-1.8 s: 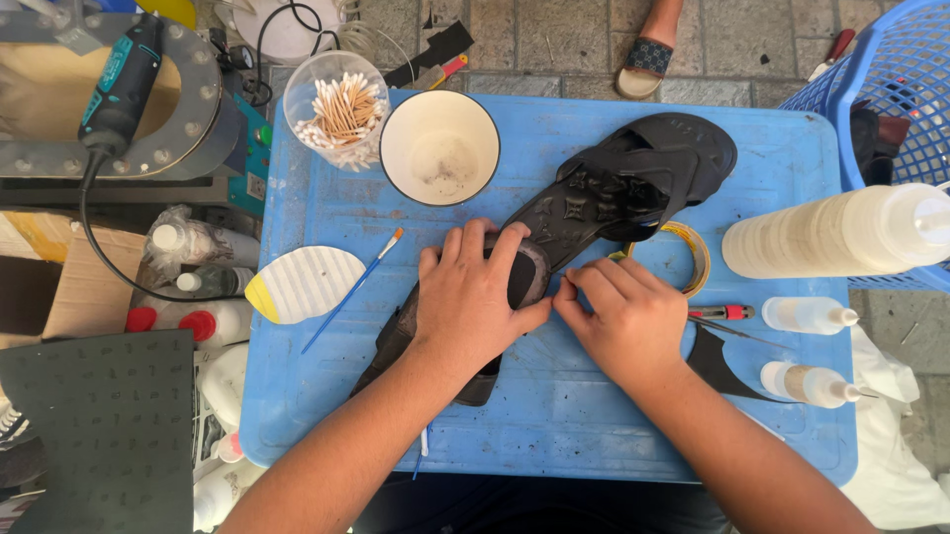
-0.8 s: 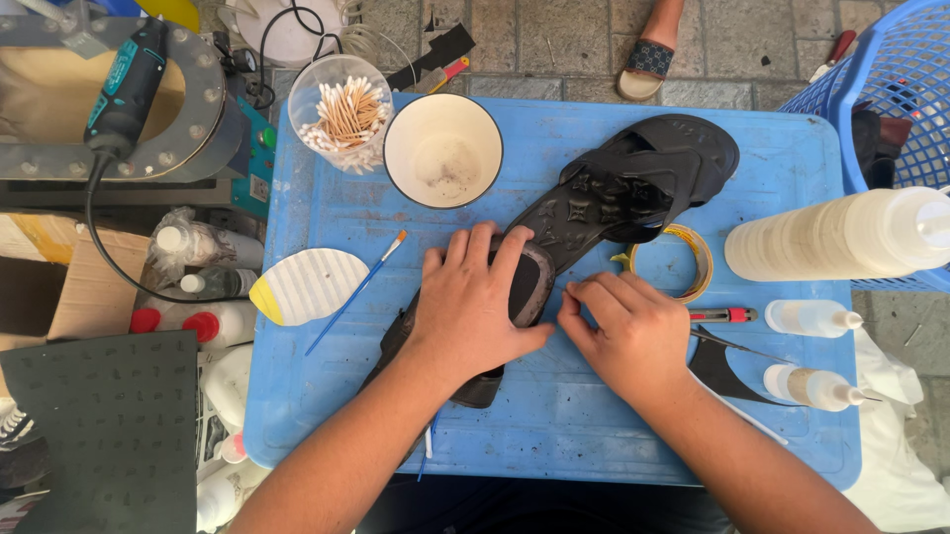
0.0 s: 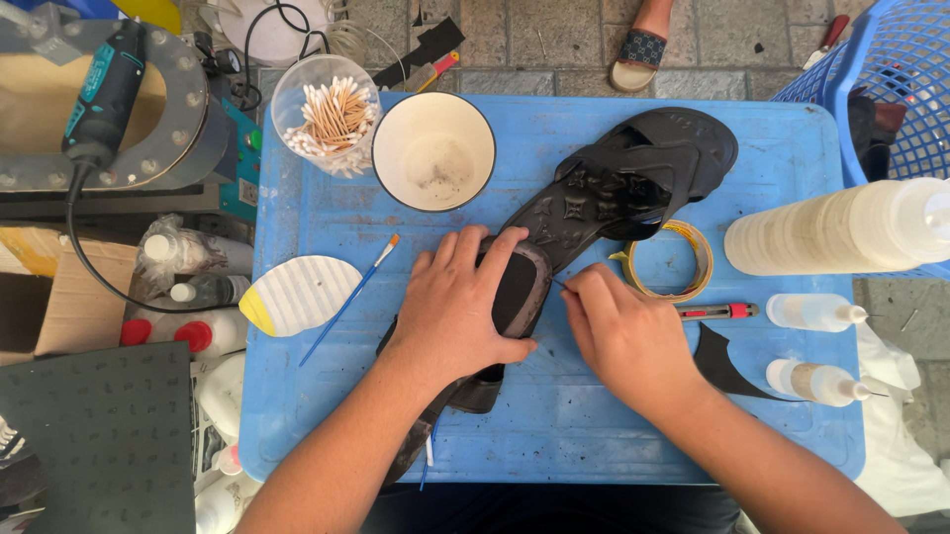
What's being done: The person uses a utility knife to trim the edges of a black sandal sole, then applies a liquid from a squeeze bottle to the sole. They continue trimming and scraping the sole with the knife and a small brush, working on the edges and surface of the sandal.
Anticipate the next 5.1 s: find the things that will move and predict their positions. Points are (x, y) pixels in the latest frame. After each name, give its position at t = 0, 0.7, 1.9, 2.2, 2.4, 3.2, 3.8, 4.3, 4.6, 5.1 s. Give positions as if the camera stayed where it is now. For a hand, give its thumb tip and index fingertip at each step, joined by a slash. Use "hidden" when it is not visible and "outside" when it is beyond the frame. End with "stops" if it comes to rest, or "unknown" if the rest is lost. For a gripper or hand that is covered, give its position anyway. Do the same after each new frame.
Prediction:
right hand: (569, 297)/(581, 289) (570, 307)/(570, 289) (562, 293)/(569, 283) (563, 286)/(569, 275) (565, 276)/(571, 270) (561, 279)/(576, 281) (562, 279)/(577, 280) (564, 276)/(578, 279) (560, 281)/(575, 283) (561, 286)/(575, 291)

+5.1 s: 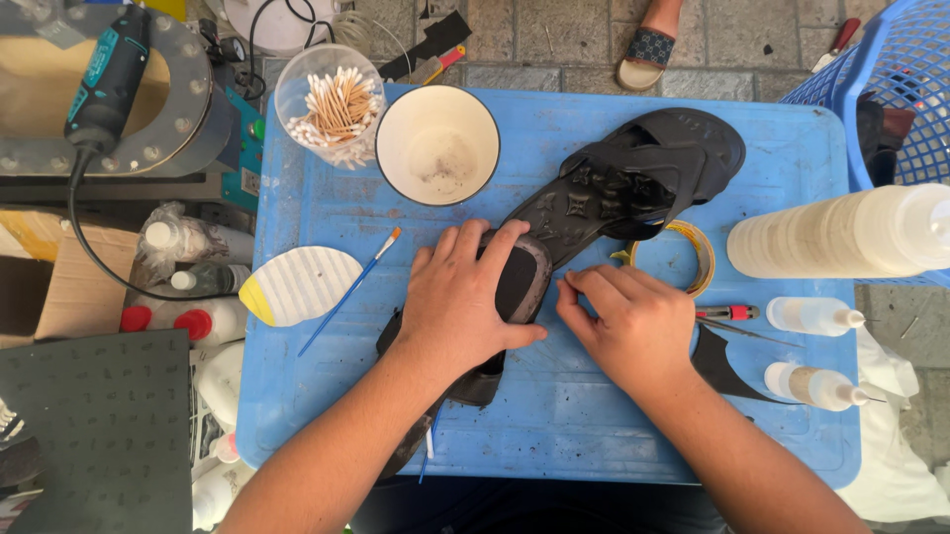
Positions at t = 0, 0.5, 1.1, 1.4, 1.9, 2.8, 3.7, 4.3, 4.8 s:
slim black craft knife: (609, 300) (609, 301) (609, 302) (607, 302) (609, 303) (605, 323) (597, 344) (597, 340) (609, 314)
left hand: (538, 342)/(519, 222) (537, 342)/(518, 223) (538, 345)/(519, 227) (537, 344)/(520, 226) (538, 344)/(521, 226) (538, 343)/(522, 224) (536, 341)/(523, 224) (535, 346)/(516, 223) (523, 322)/(484, 227)
right hand: (565, 282)/(579, 288) (563, 282)/(578, 288) (564, 287)/(578, 290) (560, 288)/(575, 292) (563, 287)/(577, 289) (556, 312)/(568, 305) (549, 330)/(559, 321) (547, 331)/(558, 322) (571, 296)/(582, 290)

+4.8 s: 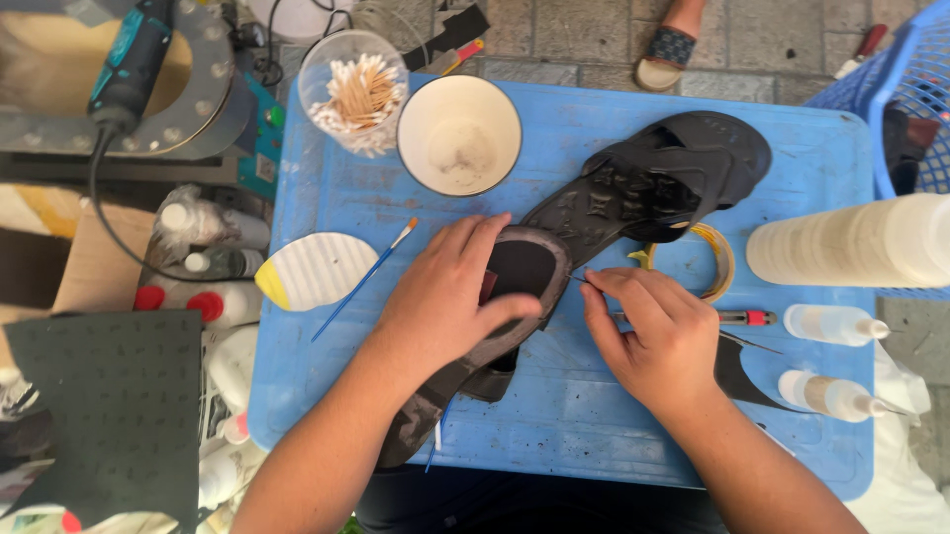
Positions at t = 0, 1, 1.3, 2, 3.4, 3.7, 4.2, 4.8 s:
black sandal with oval sole patch: (478, 335) (461, 339) (461, 339) (475, 344) (462, 352) stops
slim black craft knife: (623, 307) (608, 364) (609, 372) (592, 353) stops
folded reddish-brown sandpaper: (488, 285) (371, 274) (462, 288) (538, 271) (601, 279) (602, 293) stops
left hand: (535, 312)/(500, 215) (381, 293)/(405, 243) (462, 303)/(468, 255) (542, 286)/(522, 267) (532, 323)/(543, 247) (530, 325)/(539, 252) stops
right hand: (586, 288)/(597, 283) (576, 356)/(573, 333) (570, 379)/(565, 359) (594, 269)/(574, 232) (576, 282)/(580, 268) (572, 291)/(581, 289) (567, 301)/(578, 308) (571, 294)/(580, 300)

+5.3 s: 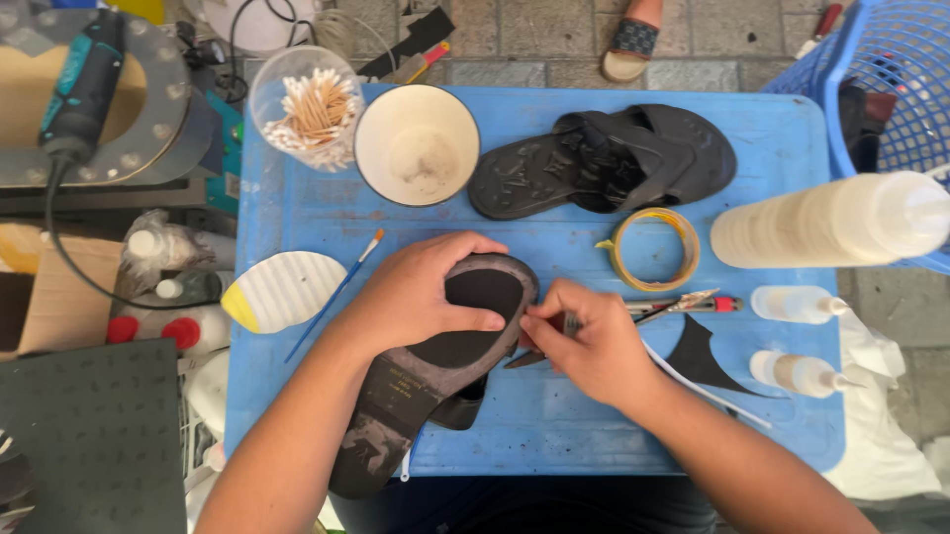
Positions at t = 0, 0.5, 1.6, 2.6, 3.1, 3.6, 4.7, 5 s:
folded reddish-brown sandpaper: (554, 323) (552, 319) (550, 318) (554, 312) (556, 320) (557, 315) (598, 271) (598, 267)
left hand: (497, 328)/(500, 256) (496, 326)/(500, 255) (493, 318)/(492, 253) (498, 318)/(497, 252) (499, 320)/(497, 252) (499, 322)/(498, 254) (506, 340)/(499, 243) (487, 282)/(488, 240)
right hand: (534, 314)/(544, 321) (529, 313)/(541, 317) (520, 316)/(530, 323) (530, 307)/(540, 309) (530, 311)/(540, 319) (533, 305)/(541, 313) (583, 282)/(590, 265) (583, 281)/(592, 248)

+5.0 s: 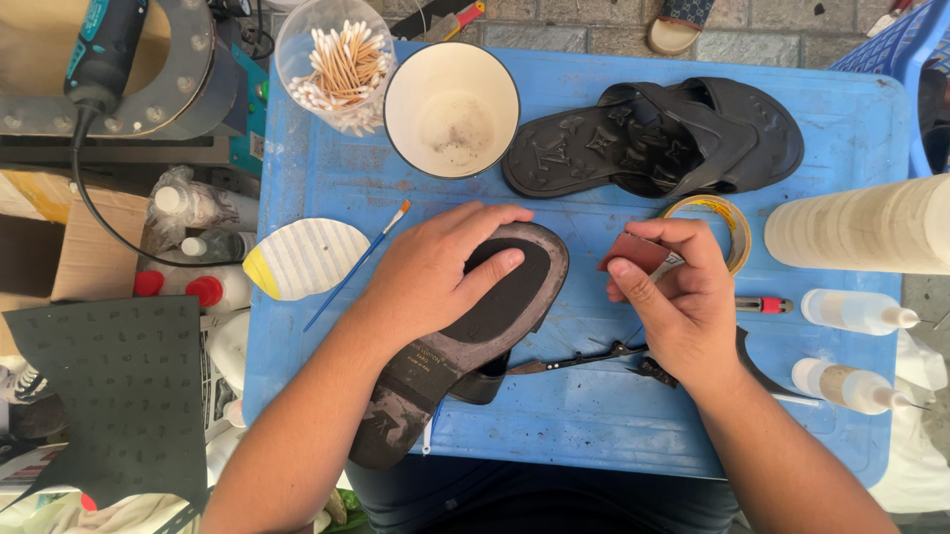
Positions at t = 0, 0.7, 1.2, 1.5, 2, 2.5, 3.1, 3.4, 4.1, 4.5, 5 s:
folded reddish-brown sandpaper: (638, 257) (629, 260) (630, 272) (622, 277) (570, 260) (583, 265) (608, 294) (604, 298) (643, 299) (621, 312) (591, 294)
left hand: (519, 262)/(524, 217) (512, 372)/(466, 237) (520, 358)/(498, 240) (512, 318)/(503, 262) (523, 331)/(519, 273) (524, 331)/(516, 281) (524, 332)/(516, 280) (522, 335)/(517, 281) (549, 346)/(552, 275) (568, 357)/(560, 297) (567, 357)/(559, 294)
right hand: (620, 270)/(634, 235) (609, 274)/(619, 246) (602, 288)/(602, 286) (594, 295)/(597, 295) (546, 279)/(553, 269) (563, 285)/(569, 273) (578, 306)/(587, 295) (576, 307)/(585, 296) (609, 313)/(609, 299) (589, 320)/(597, 305) (573, 306)/(583, 291)

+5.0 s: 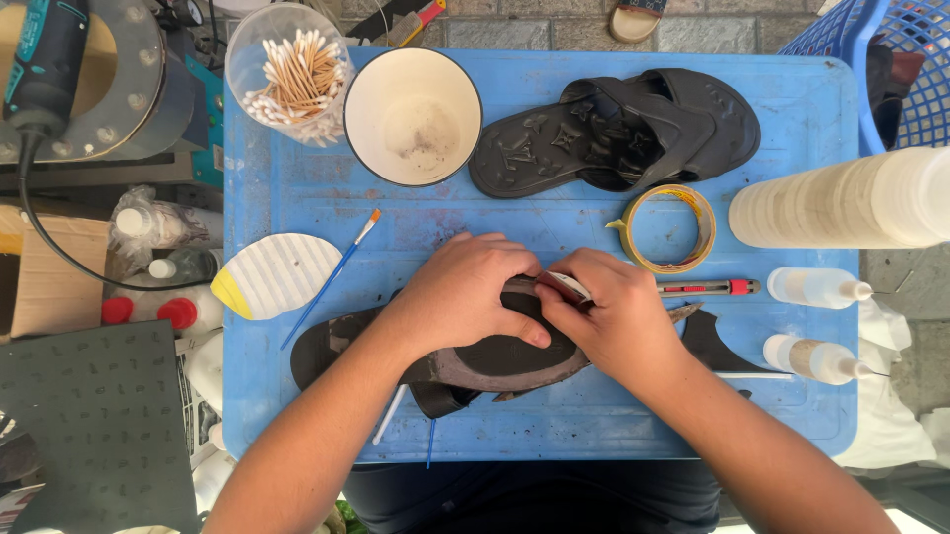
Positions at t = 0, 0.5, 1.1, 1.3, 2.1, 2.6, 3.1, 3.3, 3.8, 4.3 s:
slim black craft knife: (543, 386) (543, 386) (543, 386) (543, 386) (543, 386) (543, 386) (543, 386) (551, 374) (566, 410) outside
folded reddish-brown sandpaper: (564, 286) (586, 307) (612, 280) (607, 295) (580, 256) (582, 239) (491, 260) (496, 266) (507, 280) (513, 277)
second slim black craft knife: (671, 317) (671, 317) (671, 317) (671, 317) (671, 317) (671, 317) (671, 317) (662, 332) (679, 345) hidden
left hand: (545, 351)/(533, 288) (544, 351)/(534, 288) (544, 347)/(532, 292) (544, 336)/(540, 283) (542, 340)/(537, 277) (562, 288)/(544, 229) (491, 249)/(503, 237) (496, 259)/(498, 259) (543, 357)/(531, 256) (537, 380)/(533, 258)
right hand: (548, 299)/(556, 284) (558, 311)/(568, 299) (580, 299)/(585, 293) (582, 313)/(590, 310) (559, 269)/(569, 259) (585, 255)/(580, 238) (580, 400)/(584, 379) (593, 408)/(579, 380) (595, 420)/(568, 385) (855, 298)/outside

